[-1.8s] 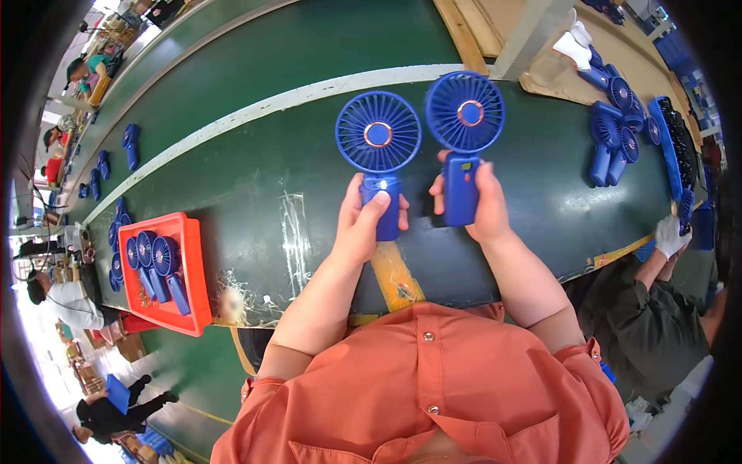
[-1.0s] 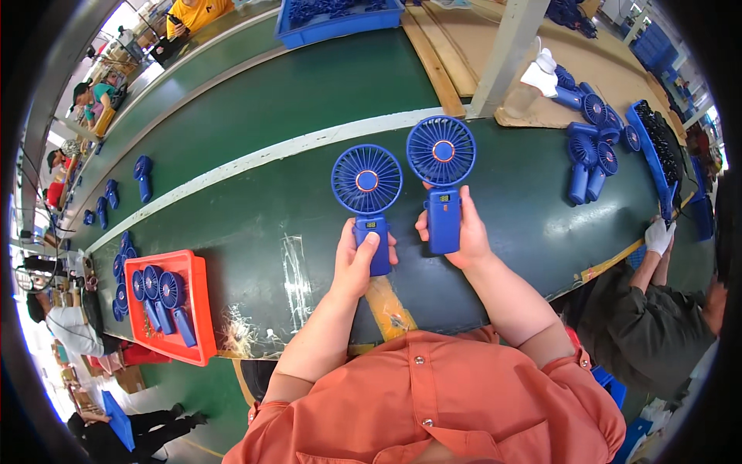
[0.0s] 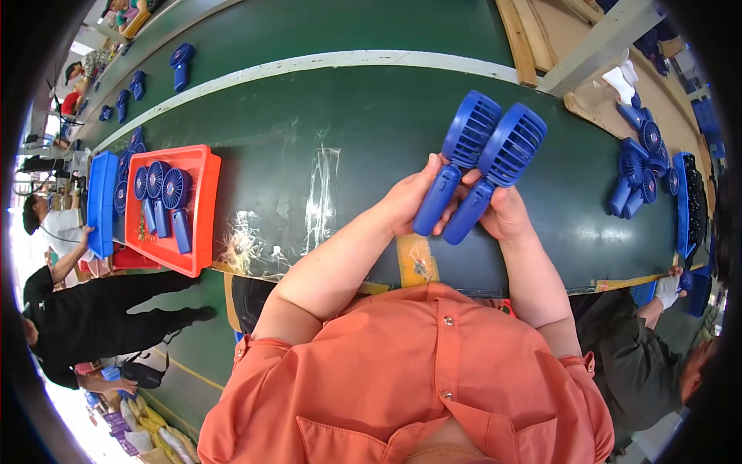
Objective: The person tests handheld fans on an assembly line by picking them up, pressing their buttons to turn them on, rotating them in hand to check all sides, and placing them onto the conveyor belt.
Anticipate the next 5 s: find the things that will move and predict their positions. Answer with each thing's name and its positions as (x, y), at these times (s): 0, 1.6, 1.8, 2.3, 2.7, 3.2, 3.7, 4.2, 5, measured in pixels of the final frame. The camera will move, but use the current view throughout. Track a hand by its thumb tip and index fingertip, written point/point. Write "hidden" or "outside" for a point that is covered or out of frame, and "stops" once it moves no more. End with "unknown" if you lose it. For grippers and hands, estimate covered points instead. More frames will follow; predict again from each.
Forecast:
blue handheld fan: (457, 159) (618, 172) (630, 177) hidden hidden hidden hidden hidden hidden
blue handheld fan: (496, 169) (600, 162) (615, 167) (622, 127) stops
left hand: (428, 150)/(465, 181) (487, 217)/(485, 214) (482, 204)/(483, 208) (477, 192)/(480, 202) (485, 195)/(481, 224) (478, 208)/(475, 232) (467, 215)/(470, 230) (481, 201)/(480, 222) (483, 199)/(481, 222)
right hand: (505, 192)/(466, 178) (613, 167)/(600, 158) (627, 171)/(615, 168) (532, 171)/(522, 159) (463, 150)/(453, 155) (454, 164)/(444, 166) (447, 182)/(439, 181) (464, 168)/(453, 171) (464, 165)/(455, 166)

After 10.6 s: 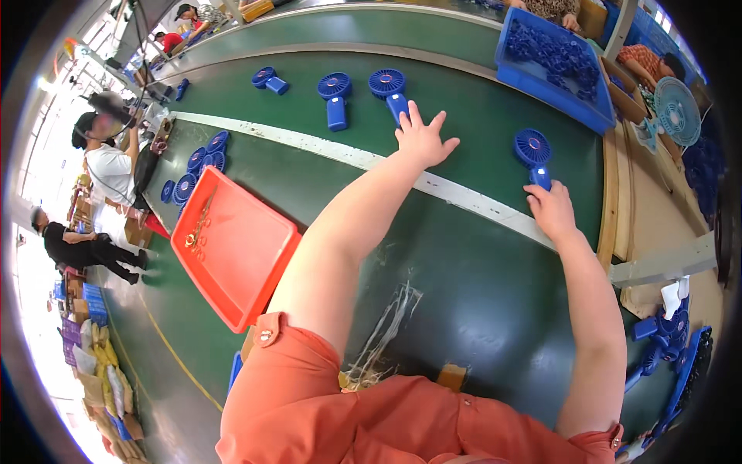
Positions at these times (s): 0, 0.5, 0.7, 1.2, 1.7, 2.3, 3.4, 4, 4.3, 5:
blue handheld fan: (536, 159) (574, 283) (572, 291) (567, 305) (565, 323) (570, 378) (572, 377) (574, 398) (571, 395) (573, 381)
blue handheld fan: (392, 94) (397, 96) (369, 100) (372, 108) (415, 283) (392, 434) (533, 367) (539, 392) (535, 389) (533, 384)
blue handheld fan: (335, 97) (349, 99) (337, 96) (342, 98) (394, 204) (405, 253) stops
left hand: (454, 142)/(441, 113) (382, 122)/(357, 108) (359, 125)/(333, 117) (367, 135)/(343, 122) (397, 260)/(382, 222) (443, 321)/(432, 289) (483, 330)/(489, 316) (484, 341)/(489, 323) (484, 339)/(489, 321) (469, 310)/(488, 318)
right hand: (534, 201)/(532, 191) (551, 338)/(553, 323) (552, 336)/(555, 322) (555, 334)/(555, 322) (558, 331)/(567, 314) (561, 338)/(571, 322) (535, 352)/(531, 334) (533, 362)/(532, 346) (534, 360)/(531, 345) (564, 346)/(539, 331)

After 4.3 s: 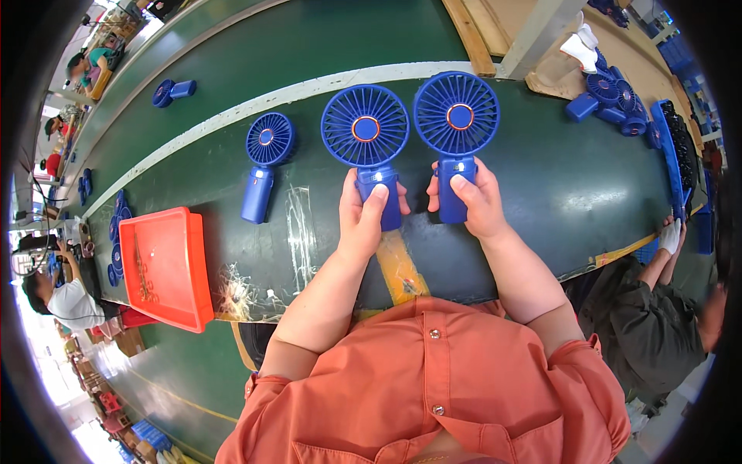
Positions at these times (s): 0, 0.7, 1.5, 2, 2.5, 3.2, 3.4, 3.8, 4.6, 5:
blue handheld fan: (456, 140) (455, 133) (424, 159) (432, 168) (425, 172) (480, 153) (511, 136) (626, 151) stops
blue handheld fan: (371, 153) (370, 153) (383, 166) (394, 167) (393, 155) (440, 149) (477, 139) (613, 163) (647, 155) (647, 155)
blue handheld fan: (264, 162) (264, 162) (264, 162) (264, 162) (264, 162) (264, 162) (264, 162) (264, 162) (434, 123) (465, 118)
blue handheld fan: (172, 92) (172, 92) (172, 92) (172, 92) (172, 92) (172, 92) (172, 92) (172, 92) (172, 92) (257, 41)
left hand: (382, 188)/(381, 172) (349, 171)/(381, 171) (367, 168)/(413, 169) (362, 172)/(403, 176) (350, 176)/(389, 171) (389, 181)/(411, 160) (396, 186)/(412, 167) (396, 198)/(403, 182) (426, 182)/(417, 146) (312, 49)/(294, 34)
right hand: (454, 178)/(442, 167) (482, 150)/(441, 151) (426, 210)/(420, 165) (417, 217)/(402, 181) (417, 208)/(396, 188) (482, 160)/(442, 151) (531, 129)/(488, 120) (624, 148)/(608, 145) (430, 141)/(420, 139) (461, 144)/(461, 136)

